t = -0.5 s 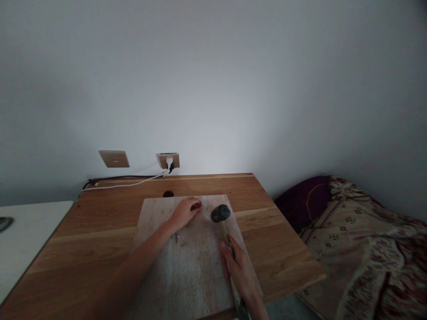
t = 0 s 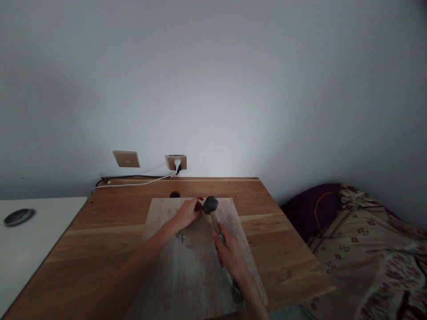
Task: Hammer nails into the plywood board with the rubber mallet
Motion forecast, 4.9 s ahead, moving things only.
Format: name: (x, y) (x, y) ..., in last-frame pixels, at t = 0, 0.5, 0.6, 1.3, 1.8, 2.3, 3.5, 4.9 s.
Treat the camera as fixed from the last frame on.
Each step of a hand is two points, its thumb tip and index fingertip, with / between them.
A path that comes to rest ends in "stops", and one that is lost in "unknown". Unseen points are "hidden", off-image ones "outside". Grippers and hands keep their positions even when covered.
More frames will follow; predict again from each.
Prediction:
black rubber mallet with pale handle: (219, 235) (223, 246) (223, 248) (220, 242) (211, 233) (222, 241) (208, 234) (203, 233)
left hand: (198, 212)/(204, 205) (196, 227)/(200, 229) (195, 217)/(199, 218) (195, 211)/(200, 206) (192, 212)/(200, 201) (193, 247)/(196, 248) (187, 212)/(192, 206) (177, 220)/(185, 213)
right hand: (214, 231)/(211, 230) (220, 246)/(218, 240) (221, 248)/(219, 242) (216, 240)/(213, 237) (205, 231)/(205, 228) (216, 238)/(215, 238) (203, 234)/(203, 230) (197, 233)/(197, 230)

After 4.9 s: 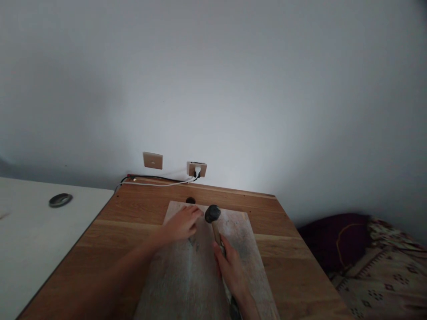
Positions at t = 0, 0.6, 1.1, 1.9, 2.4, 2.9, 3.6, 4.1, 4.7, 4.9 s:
black rubber mallet with pale handle: (219, 244) (226, 250) (220, 248) (212, 244) (214, 247) (217, 247) (213, 245) (207, 242) (216, 245) (219, 247)
left hand: (193, 226)/(201, 220) (195, 219)/(199, 218) (197, 219)/(202, 216) (189, 221)/(196, 213) (193, 244)/(197, 247) (191, 216)/(197, 218) (191, 217)/(197, 211) (190, 218)/(195, 207) (190, 270)/(196, 274) unknown
right hand: (214, 242)/(212, 240) (220, 248)/(218, 246) (215, 245)/(212, 244) (206, 241)/(203, 238) (209, 245)/(207, 244) (212, 245)/(208, 245) (207, 243)/(204, 242) (201, 238)/(199, 232) unknown

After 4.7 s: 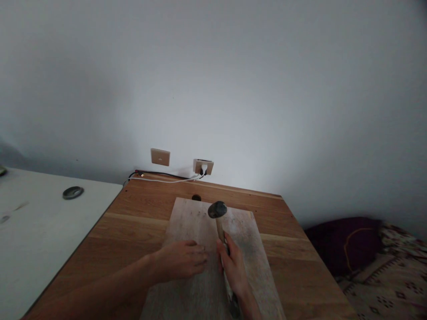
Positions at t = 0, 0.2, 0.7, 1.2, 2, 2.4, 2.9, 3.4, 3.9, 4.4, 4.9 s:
black rubber mallet with pale handle: (222, 242) (224, 244) (219, 244) (214, 241) (205, 236) (235, 268) (295, 267) (295, 267) (295, 267) (295, 267) (234, 259)
square plywood board: (211, 258) (211, 258) (211, 258) (211, 258) (211, 258) (211, 258) (211, 254) (263, 255) (269, 252) (207, 250) (203, 250)

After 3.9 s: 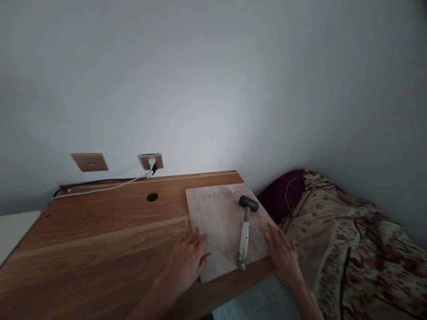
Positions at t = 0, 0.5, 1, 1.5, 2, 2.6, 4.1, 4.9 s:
black rubber mallet with pale handle: (246, 226) (246, 226) (192, 243) stops
square plywood board: (229, 223) (169, 245) stops
left hand: (210, 255)/(208, 240) (116, 290)/(131, 274) (123, 272)/(129, 258) (139, 213)/(147, 208) (140, 213)/(145, 208) (141, 203)/(141, 206) (159, 208)/(157, 209) (144, 207)/(147, 206)
right hand: (272, 242)/(264, 230) (211, 251)/(207, 234) (186, 264)/(182, 249) (192, 199)/(191, 198) (192, 185)/(193, 189) (183, 195)/(184, 197) (173, 190)/(172, 202) (150, 208)/(151, 207)

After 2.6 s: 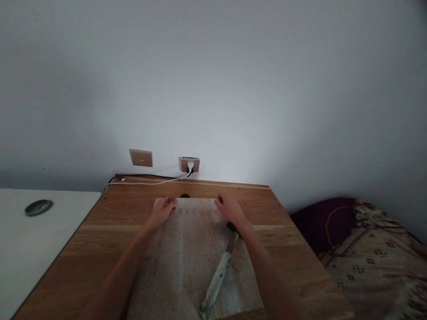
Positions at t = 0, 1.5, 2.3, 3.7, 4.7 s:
square plywood board: (193, 250) (193, 250) (193, 250) (193, 250) (141, 241)
bunch of small metal nails: hidden hidden (183, 215) (196, 231) (196, 231)
left hand: (179, 201)/(177, 205) (193, 210)/(190, 210) (180, 206)/(183, 206) (183, 250)/(187, 238) (69, 286)/(85, 271)
right hand: (215, 201)/(216, 204) (209, 195)/(207, 207) (188, 208)/(188, 208) (259, 248)/(256, 243) (188, 278)/(186, 255)

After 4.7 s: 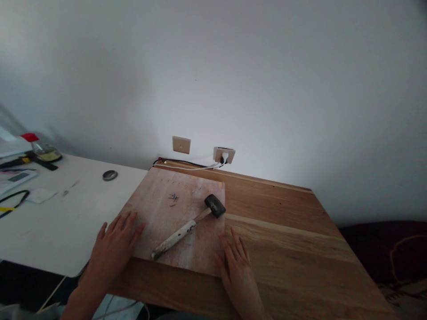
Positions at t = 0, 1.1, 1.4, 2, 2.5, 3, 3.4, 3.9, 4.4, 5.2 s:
black rubber mallet with pale handle: (193, 222) (271, 258) (277, 261) (302, 268) (301, 263) (301, 258) (301, 254) (303, 264) (296, 256) (288, 244)
square plywood board: (178, 214) (239, 240) stops
left hand: (131, 233)/(139, 227) (227, 232)/(231, 228) (251, 219)/(249, 218) (260, 215)/(268, 218) (267, 212)/(270, 214) (264, 212)/(272, 206) (250, 238)/(254, 240) (259, 212)/(263, 214) (258, 210)/(260, 211) (258, 234)/(261, 237)
right hand: (218, 255)/(217, 235) (268, 265)/(272, 250) (267, 263)/(265, 254) (296, 273)/(294, 259) unknown

